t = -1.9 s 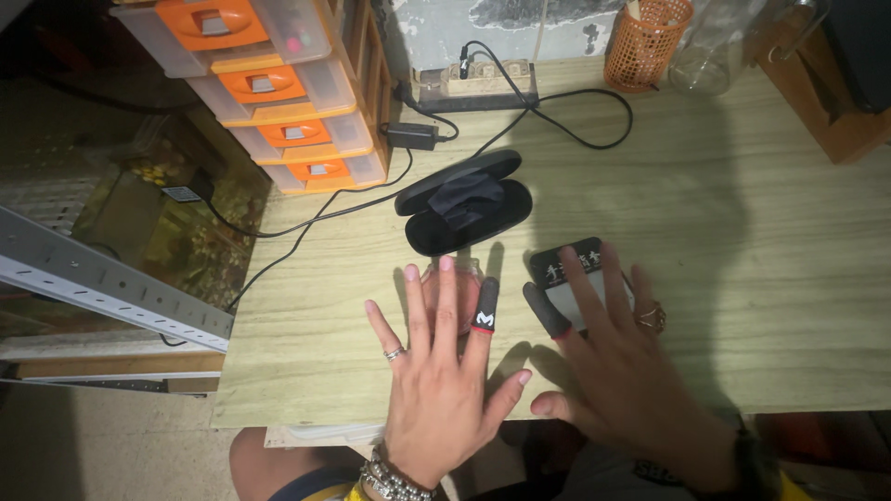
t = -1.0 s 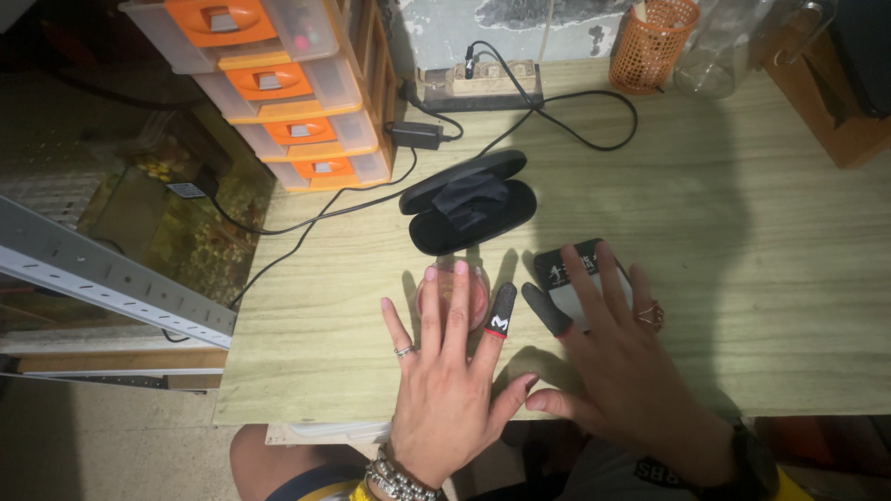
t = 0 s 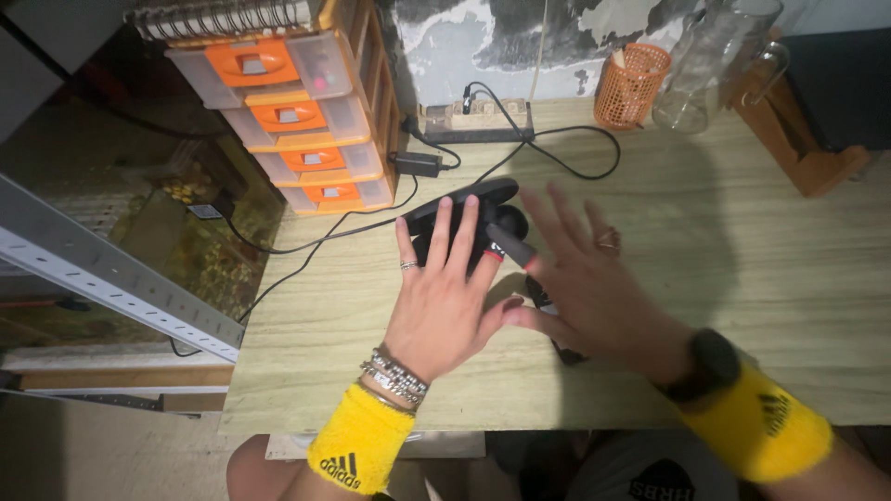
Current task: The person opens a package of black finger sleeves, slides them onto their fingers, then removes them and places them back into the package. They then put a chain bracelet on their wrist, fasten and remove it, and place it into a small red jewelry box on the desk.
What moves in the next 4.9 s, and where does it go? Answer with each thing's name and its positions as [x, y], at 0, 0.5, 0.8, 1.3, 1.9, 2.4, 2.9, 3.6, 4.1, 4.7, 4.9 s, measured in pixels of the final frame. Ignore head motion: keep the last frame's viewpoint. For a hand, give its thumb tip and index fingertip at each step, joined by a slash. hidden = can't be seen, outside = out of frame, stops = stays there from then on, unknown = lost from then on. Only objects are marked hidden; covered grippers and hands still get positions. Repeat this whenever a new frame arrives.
black finger sleeve with red trim: [498, 245] [486, 228] [483, 233] [483, 234] [484, 234] [498, 276] [513, 322] [514, 326] [523, 332] [504, 342] [504, 344]
black finger sleeve with red trim: [511, 245] [496, 226] [495, 230] [499, 231] [500, 232] [544, 241] [594, 295] [569, 323] [594, 308] [596, 284] [593, 283]
left hand: [518, 304]/[496, 253] [507, 285]/[485, 237] [505, 283]/[479, 248] [502, 280]/[480, 250] [501, 282]/[479, 252] [507, 291]/[495, 283] [499, 396]/[512, 338] [507, 405]/[517, 359] [521, 381]/[520, 343] [494, 360]/[507, 341] [495, 357]/[504, 351]
right hand: [503, 317]/[506, 226] [484, 298]/[490, 212] [487, 304]/[489, 220] [492, 306]/[499, 227] [491, 304]/[497, 225] [528, 257]/[556, 260] [564, 328]/[565, 306] [528, 358]/[538, 334] [537, 358]/[543, 345] [533, 346]/[563, 292] [531, 349]/[555, 289]

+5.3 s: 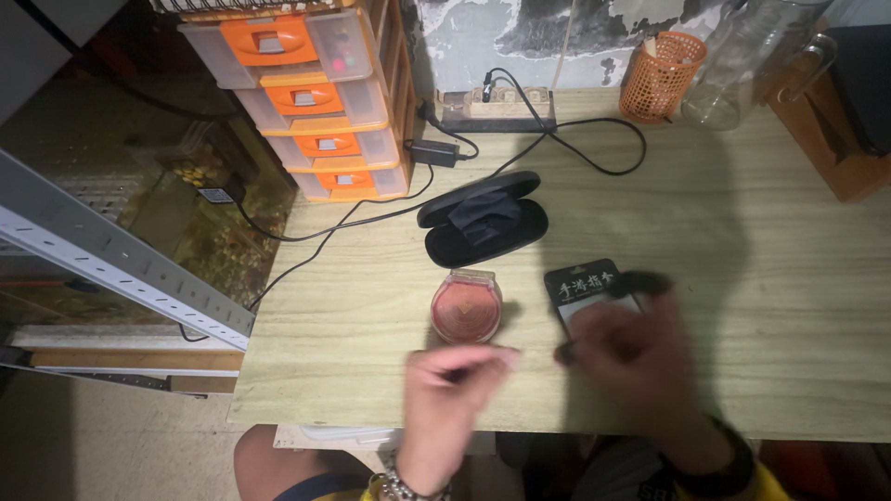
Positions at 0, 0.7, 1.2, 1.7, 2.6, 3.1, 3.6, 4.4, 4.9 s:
black finger sleeve with red trim: [565, 354] [545, 362] [539, 356] [538, 353] [535, 347] [533, 343] [533, 343] [548, 340] [556, 338]
black finger sleeve with red trim: [639, 284] [623, 280] [624, 281] [599, 283] [546, 341] [538, 335] [505, 314] [559, 311] [575, 315]
left hand: [506, 364]/[510, 353] [544, 376]/[542, 358] [521, 362]/[518, 349] [520, 358]/[523, 348] [522, 345]/[520, 329] [505, 329]/[500, 321] [486, 308]/[486, 307] [541, 358]/[543, 348] [544, 337]/[547, 334]
right hand: [580, 343]/[617, 276] [572, 360]/[595, 287] [573, 355]/[594, 278] [568, 356]/[582, 311] [568, 407]/[565, 397] [580, 375]/[570, 380] [575, 353]/[546, 328] [584, 322]/[573, 307] [603, 319]/[583, 309]

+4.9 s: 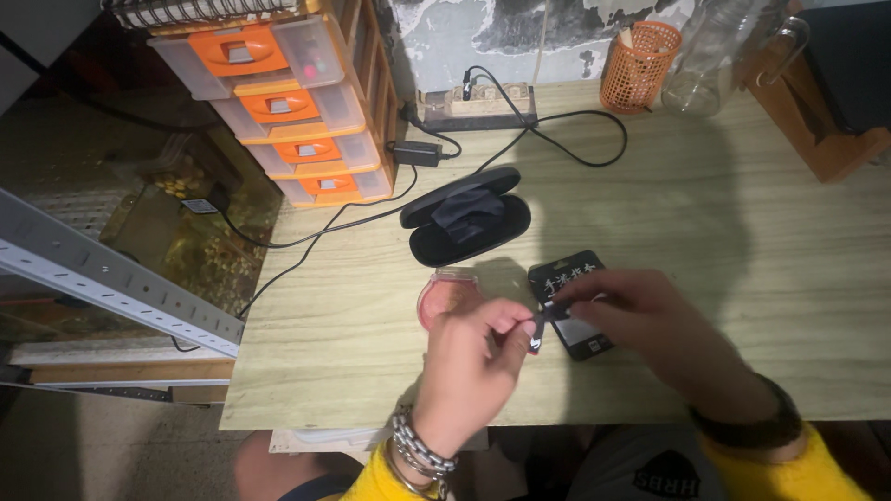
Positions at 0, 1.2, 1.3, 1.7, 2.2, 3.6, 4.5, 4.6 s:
black finger sleeve with red trim: [536, 334] [526, 320] [526, 322] [530, 327] [539, 346] [623, 278] [633, 298] [625, 312]
black finger sleeve with red trim: [555, 310] [534, 313] [534, 315] [538, 319] [545, 336] [631, 266] [641, 287] [635, 301]
left hand: [524, 333]/[527, 330] [515, 317]/[518, 310] [521, 317]/[524, 309] [520, 317]/[527, 309] [536, 325]/[537, 311] [566, 294]/[546, 254] [606, 325]/[583, 326] [603, 320]/[583, 322]
right hand: [583, 312]/[563, 303] [558, 324]/[558, 314] [554, 327]/[553, 319] [554, 329]/[555, 320] [560, 343]/[556, 324] [644, 278]/[631, 272] [656, 302]/[644, 305] [645, 313]/[637, 316]

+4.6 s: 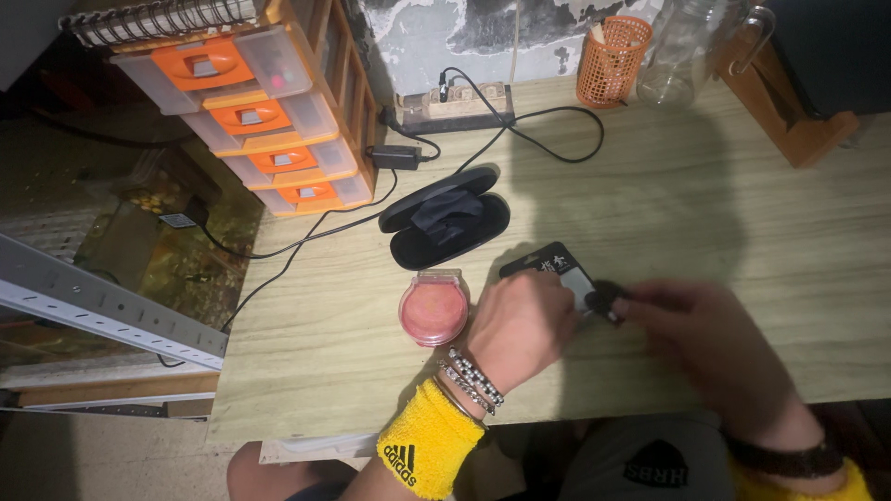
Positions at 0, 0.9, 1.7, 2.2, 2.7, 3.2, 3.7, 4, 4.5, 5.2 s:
black finger sleeve with red trim: [601, 305] [574, 293] [571, 289] [574, 295] [565, 296] hidden hidden hidden hidden [527, 308]
black finger sleeve with red trim: [611, 294] [586, 281] [582, 280] [584, 287] [572, 292] hidden hidden hidden hidden hidden
black finger sleeve package with clear window: [551, 289] [523, 295] [518, 303] [519, 296] [519, 281] [525, 275] [527, 274] [533, 282] [525, 266] [517, 280]
left hand: [579, 314]/[559, 317] [554, 296]/[548, 302] [554, 300]/[547, 308] [549, 298]/[545, 306] [542, 293]/[542, 298] [560, 295]/[554, 291] [568, 308]/[565, 286] [570, 314]/[572, 296] [525, 274]/[504, 249] [513, 271]/[506, 253]
right hand: [621, 304]/[614, 308] [599, 297]/[588, 291] [591, 297]/[581, 285] [590, 301]/[583, 293] [588, 307]/[581, 292] [577, 300]/[577, 282] [590, 280]/[566, 286] [587, 282]/[576, 280] [579, 283]/[575, 278] [549, 301]/[542, 303]

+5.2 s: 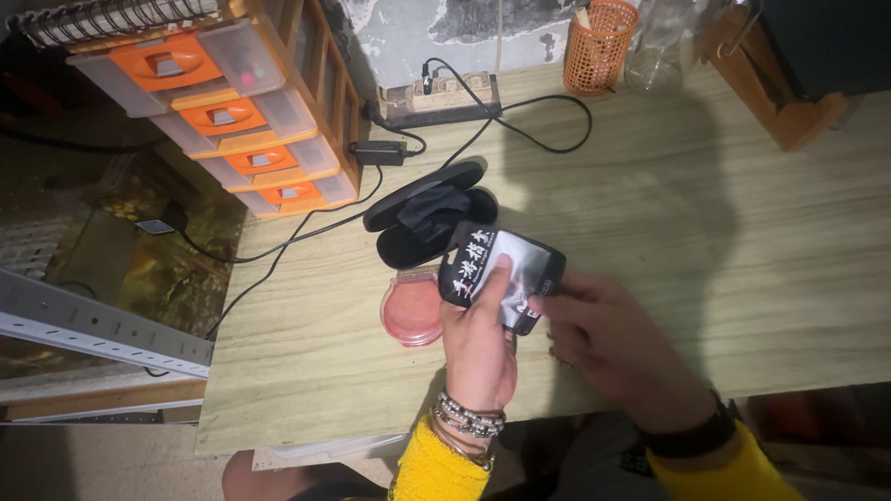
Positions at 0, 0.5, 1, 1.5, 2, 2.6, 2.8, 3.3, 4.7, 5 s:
black finger sleeve with red trim: [515, 306] [522, 310] [519, 319] [520, 308] [536, 300] [519, 297] [530, 302] [523, 304] [540, 299] [535, 298]
black finger sleeve with red trim: hidden hidden hidden hidden [541, 281] [519, 275] [529, 274] [522, 276] [536, 272] [533, 269]
black finger sleeve package with clear window: [503, 278] [507, 279] [502, 287] [498, 283] [518, 276] [494, 272] [509, 272] [505, 277] [522, 276] [517, 275]
left hand: [499, 269]/[492, 251] [495, 269]/[507, 259] [524, 285]/[504, 258] [516, 280]/[497, 258] [517, 285]/[527, 266] [507, 277]/[506, 259] [521, 282]/[520, 259] [507, 272]/[511, 258] [527, 283]/[528, 271] [521, 282]/[522, 270]
right hand: [538, 299]/[531, 300] [569, 280]/[564, 310] [555, 297]/[548, 319] [554, 299]/[536, 293] [570, 296]/[555, 289] [573, 298]/[549, 281] [569, 300]/[549, 280] [571, 297]/[549, 285] [569, 297]/[566, 282] [580, 282]/[566, 272]

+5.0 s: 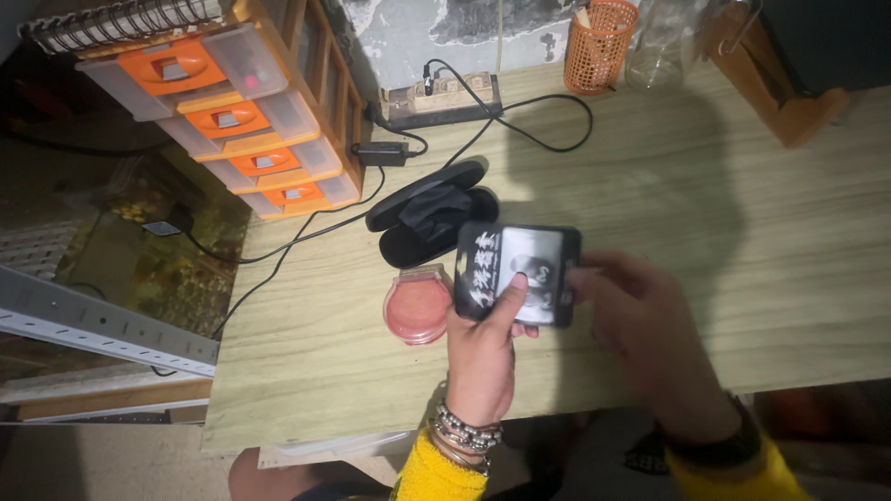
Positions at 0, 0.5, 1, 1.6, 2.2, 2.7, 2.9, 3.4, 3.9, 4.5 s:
black finger sleeve with red trim: [535, 298] [509, 288] [497, 273] [502, 267] [513, 258] [503, 262] [501, 269] [534, 274] [531, 267] [541, 268]
black finger sleeve with red trim: [533, 269] [529, 268] [528, 262] [536, 259] [546, 250] [536, 259] [532, 262] [556, 264] [553, 257] [564, 262]
black finger sleeve package with clear window: [517, 274] [517, 258] [518, 245] [528, 236] [536, 232] [529, 241] [522, 246] [549, 257] [547, 259] [557, 257]
left hand: [521, 282]/[521, 270] [499, 273]/[519, 274] [518, 295]/[517, 281] [521, 292]/[518, 262] [507, 294]/[488, 251] [513, 298]/[495, 248] [531, 299]/[514, 253] [492, 305]/[478, 276] [500, 355]/[501, 339] [530, 456]/[533, 449]
right hand: [579, 281]/[566, 271] [557, 299]/[554, 305] [556, 292]/[548, 304] [544, 296]/[538, 301] [548, 291]/[543, 296] [554, 290]/[550, 309] [550, 291]/[546, 304] [586, 282]/[601, 263] [545, 300]/[537, 282] [515, 399]/[494, 380]

